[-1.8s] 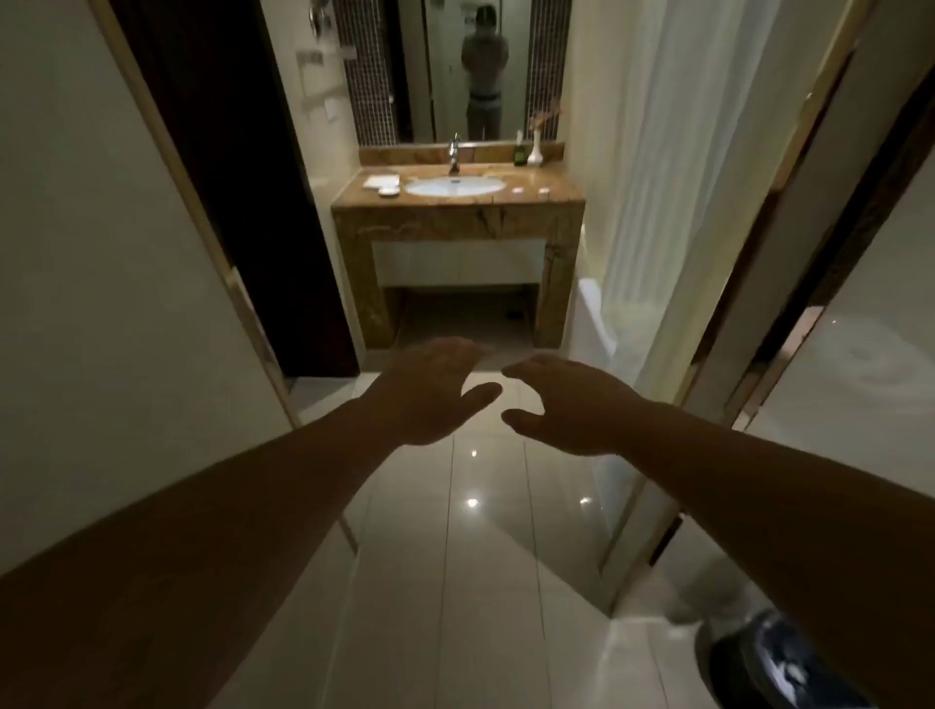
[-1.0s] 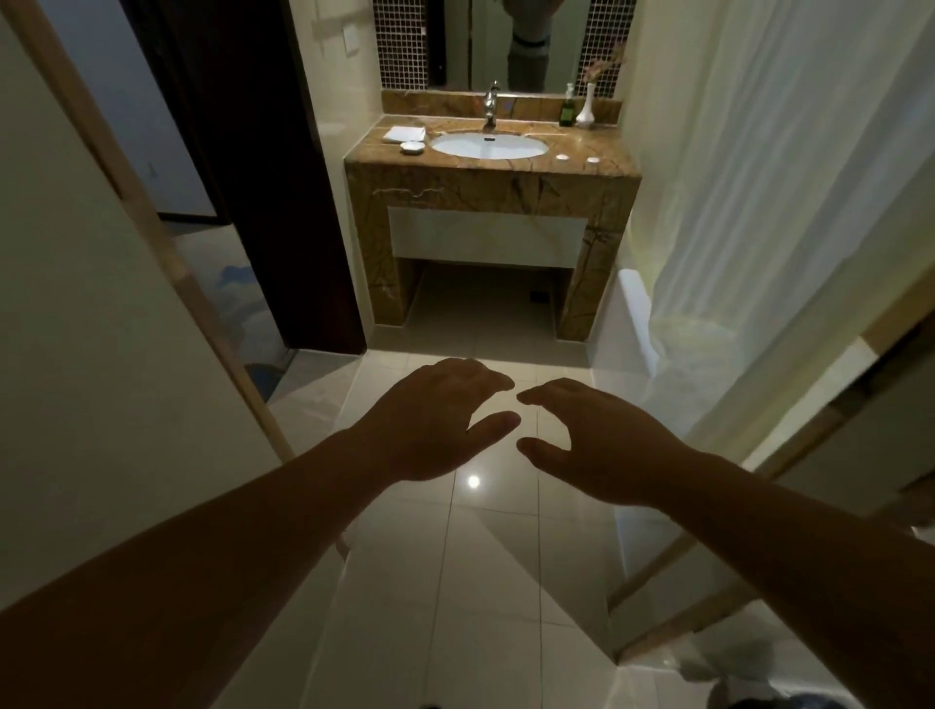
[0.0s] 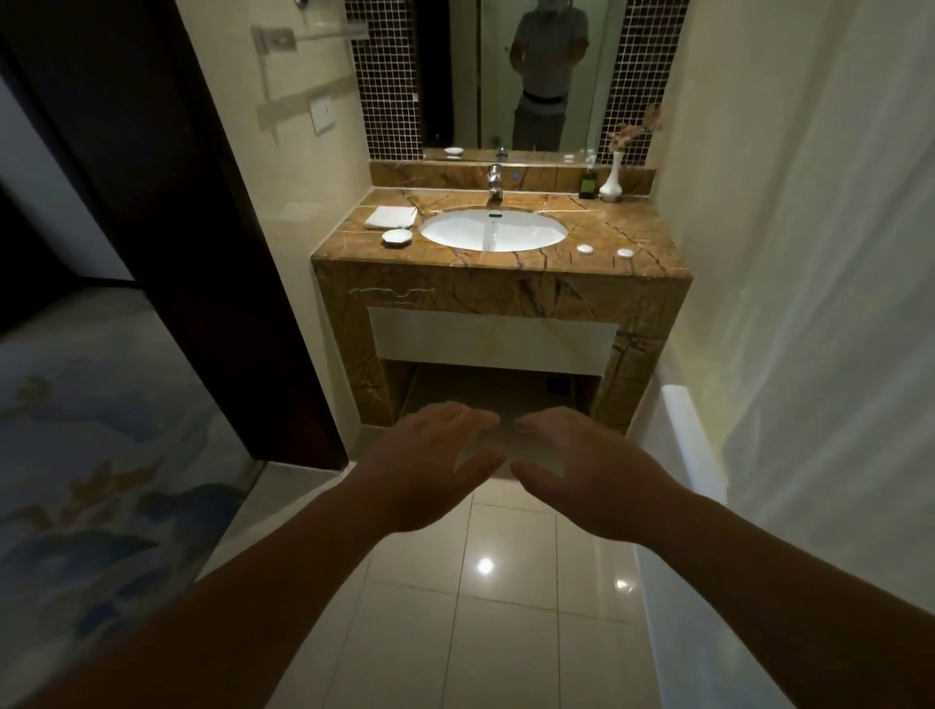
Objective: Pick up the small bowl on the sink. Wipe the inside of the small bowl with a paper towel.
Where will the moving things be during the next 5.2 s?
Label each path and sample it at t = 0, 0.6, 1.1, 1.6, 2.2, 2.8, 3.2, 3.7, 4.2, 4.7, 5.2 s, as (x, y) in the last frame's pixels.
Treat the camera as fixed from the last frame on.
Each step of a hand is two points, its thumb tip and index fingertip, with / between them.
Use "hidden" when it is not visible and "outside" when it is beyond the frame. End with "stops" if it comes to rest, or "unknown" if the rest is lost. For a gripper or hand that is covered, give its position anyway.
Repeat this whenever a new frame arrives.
small white shell-shaped bowl: (397, 237) (397, 237) (397, 237) (397, 237) (397, 237) (397, 237) (399, 239) (435, 223) (478, 197) (482, 195) (459, 193)
left hand: (499, 450)/(497, 411) (487, 277)/(490, 264) (507, 220)/(505, 216) (478, 197)/(476, 196) (460, 195)/(457, 197) (411, 219)/(410, 216) (383, 236)/(387, 234) (424, 214)/(426, 218) (469, 195)/(468, 192) (468, 190)/(469, 192) (445, 193)/(446, 195)
right hand: (506, 456)/(506, 431) (487, 281)/(495, 264) (510, 221)/(511, 216) (481, 197)/(483, 195) (463, 192)/(461, 192) (434, 206)/(431, 208) (430, 210)/(428, 213) (455, 201)/(455, 202) (495, 195)/(497, 196) (496, 191)/(497, 193) (472, 191)/(471, 191)

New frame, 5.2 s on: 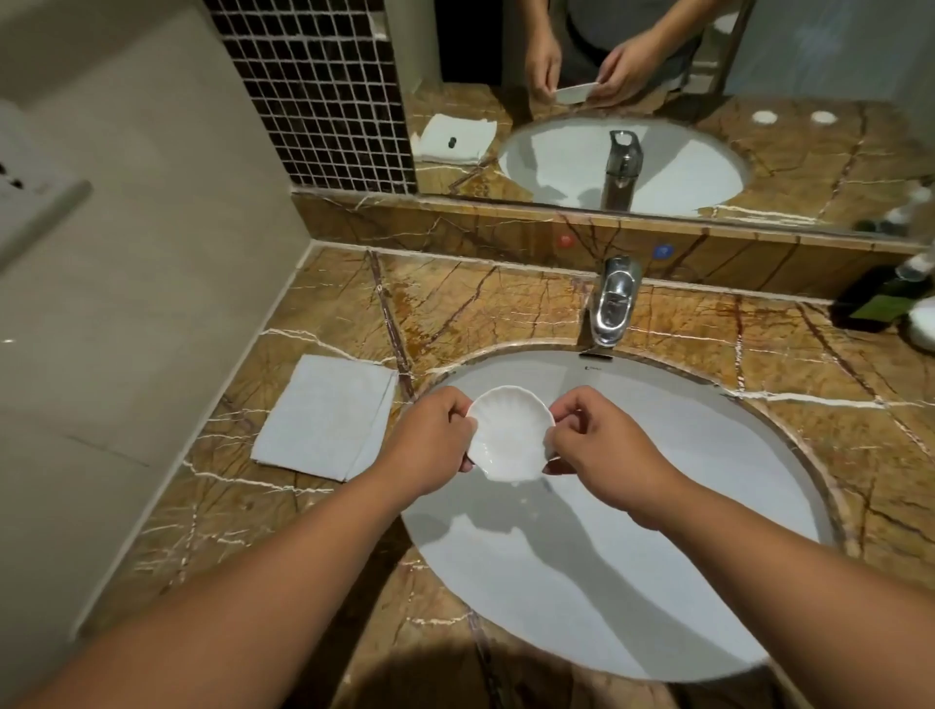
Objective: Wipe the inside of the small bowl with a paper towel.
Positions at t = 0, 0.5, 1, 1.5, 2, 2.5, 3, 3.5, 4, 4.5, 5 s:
small white shell-shaped bowl: (510, 433) (452, 423) (451, 413) (508, 403) (508, 385) (505, 397) (503, 409) (504, 379) (512, 407) (503, 409) (511, 406)
white paper towel: (327, 417) (332, 412) (386, 379) (473, 398) (476, 377) (481, 402) (473, 406) (473, 394) (489, 410) (490, 426) (496, 437)
left hand: (466, 412)/(467, 427) (363, 435)/(341, 415) (379, 379)/(375, 381) (465, 395)/(464, 368) (457, 373)/(463, 319) (460, 394)/(479, 343) (451, 387)/(465, 347) (459, 376)/(467, 342) (469, 403)/(501, 366) (479, 416)/(512, 404) (486, 433)/(519, 428)
right hand: (552, 433)/(549, 427) (491, 421)/(491, 418) (492, 410)/(489, 406) (520, 391)/(502, 391) (513, 383)/(484, 349) (513, 404)/(502, 412) (510, 414)/(492, 410) (516, 401)/(495, 373) (523, 400)/(489, 395) (509, 399)/(482, 405) (528, 396)/(499, 400)

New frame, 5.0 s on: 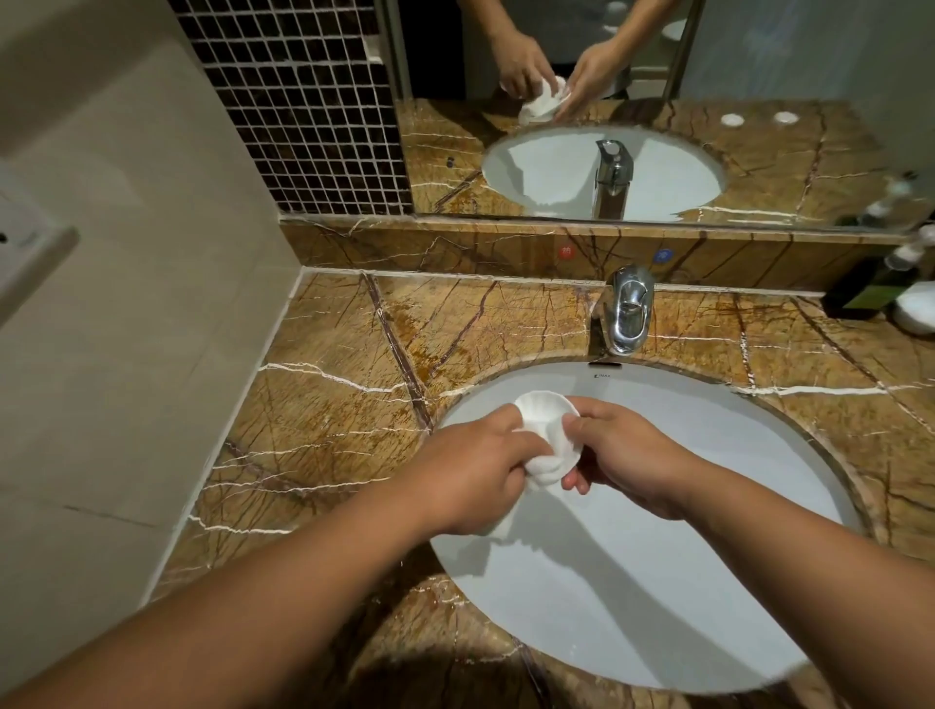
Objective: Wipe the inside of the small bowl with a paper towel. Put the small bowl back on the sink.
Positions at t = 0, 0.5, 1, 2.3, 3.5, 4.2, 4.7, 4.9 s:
small white shell-shaped bowl: (545, 428) (543, 430) (541, 435) (606, 500) (761, 401) (738, 334) stops
white paper towel: (532, 462) (519, 468) (505, 466) (333, 453) stops
left hand: (525, 460)/(554, 450) (506, 462)/(543, 454) (477, 476)/(513, 461) (589, 437)/(602, 452) (707, 389)/(734, 397) (713, 310)/(717, 331) (706, 307)/(703, 334) (716, 323)/(718, 348)
right hand: (560, 416)/(530, 423) (560, 415)/(530, 422) (561, 419)/(534, 421) (642, 476)/(602, 461) (817, 403)/(798, 396) (783, 310)/(763, 321) (780, 313)/(763, 330) (807, 328)/(794, 337)

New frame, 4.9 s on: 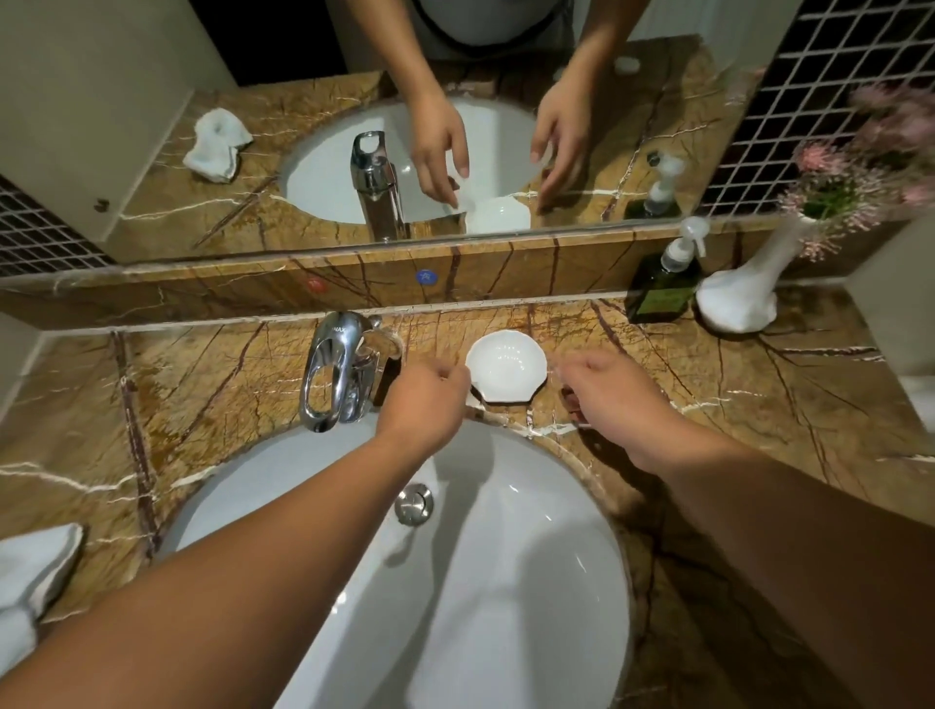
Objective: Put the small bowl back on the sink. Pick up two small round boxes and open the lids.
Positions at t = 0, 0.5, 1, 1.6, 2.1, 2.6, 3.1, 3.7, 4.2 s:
small round white box: outside outside outside outside outside outside outside outside (582, 682)
small round white box: hidden outside outside outside outside outside outside outside (736, 683)
left hand: (460, 366)/(464, 397) (538, 542)/(527, 512) outside/(618, 663) outside outside outside outside outside outside/(607, 662)
right hand: (563, 360)/(550, 371) (654, 541)/(641, 553) outside outside outside outside outside outside outside/(719, 658)

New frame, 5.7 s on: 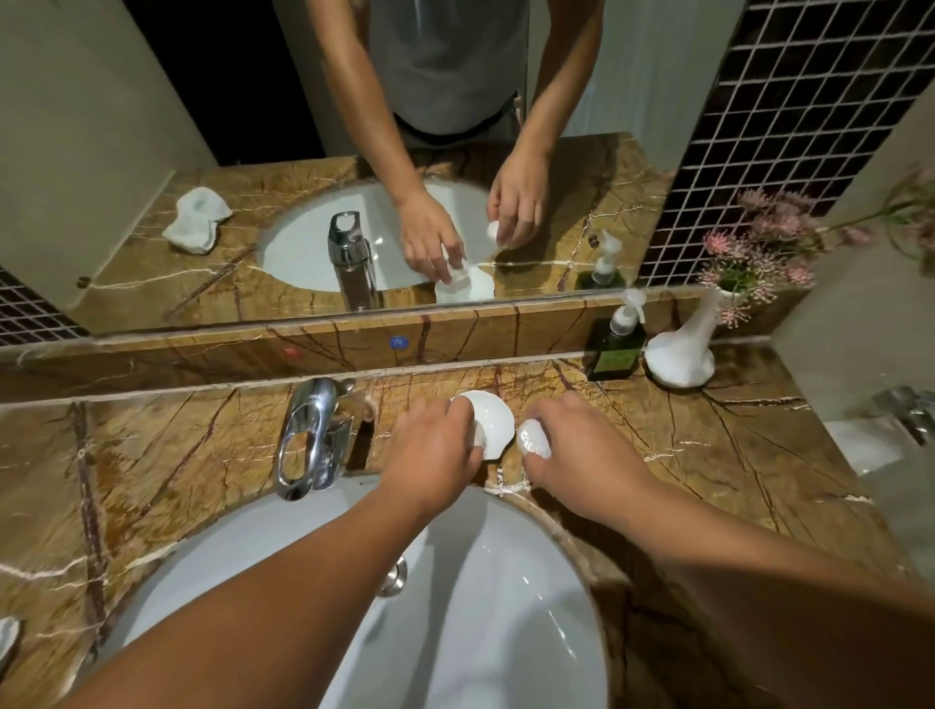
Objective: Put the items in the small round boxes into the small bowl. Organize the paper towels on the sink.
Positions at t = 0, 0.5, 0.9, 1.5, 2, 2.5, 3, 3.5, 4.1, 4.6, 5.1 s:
white paper towel: (7, 640) (7, 640) (7, 640) (7, 640) (7, 640) (7, 640) (7, 640) (7, 640) outside outside (57, 672)
small round white box: (476, 434) (487, 422) (492, 412) (474, 410) (475, 417) (479, 417) (465, 423) stops
small round white box: (533, 439) (528, 425) (514, 409) (490, 402) hidden hidden hidden hidden hidden hidden hidden
left hand: (479, 438)/(468, 421) (493, 426)/(484, 416) (499, 423)/(504, 396) (493, 424)/(483, 414) (481, 433)/(471, 417) (484, 433)/(476, 420) (474, 428)/(467, 410) (332, 490)/(335, 466) outside outside outside
right hand: (522, 447)/(519, 404) (519, 432)/(514, 397) (500, 420)/(501, 370) (474, 414)/(462, 374) (500, 412)/(478, 365) (496, 414)/(480, 370) (480, 414)/(468, 367) (341, 484)/(319, 433) outside outside outside

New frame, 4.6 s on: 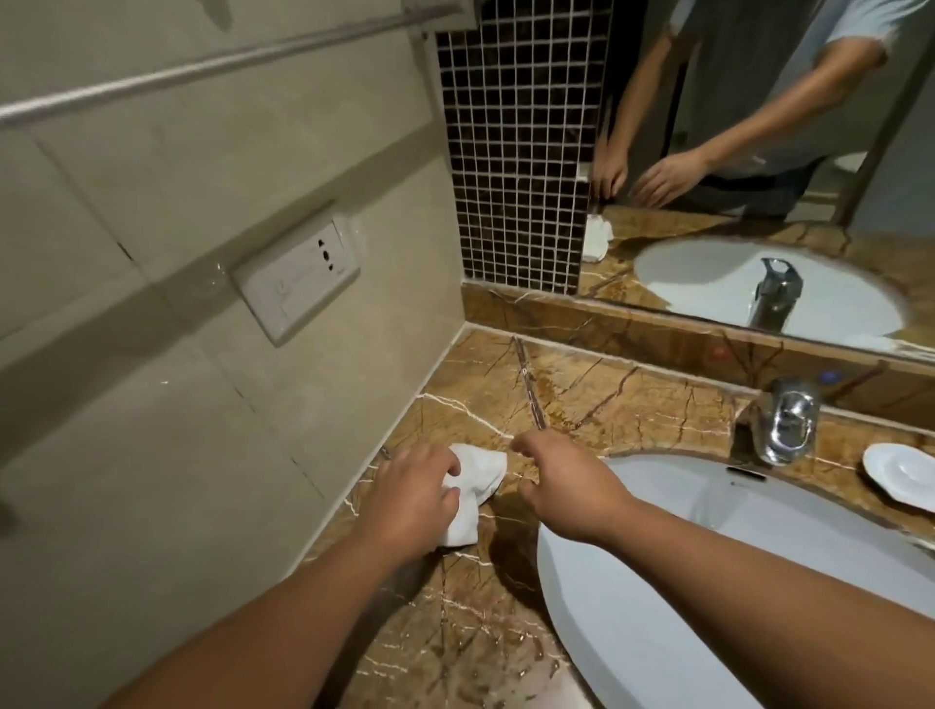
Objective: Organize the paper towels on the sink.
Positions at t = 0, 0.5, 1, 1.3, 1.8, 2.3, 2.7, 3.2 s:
left hand: (454, 481)/(459, 464) (456, 446)/(453, 437) (477, 463)/(478, 449) (460, 460)/(474, 448) (447, 470)/(446, 446) (436, 473)/(443, 434) (430, 489)/(444, 453) (488, 538)/(497, 513)
right hand: (517, 475)/(507, 439) (497, 465)/(497, 441) (491, 475)/(491, 441) (490, 479)/(493, 466) (515, 490)/(527, 456) (526, 480)/(527, 455) (515, 504)/(508, 480) (516, 493)/(516, 482)

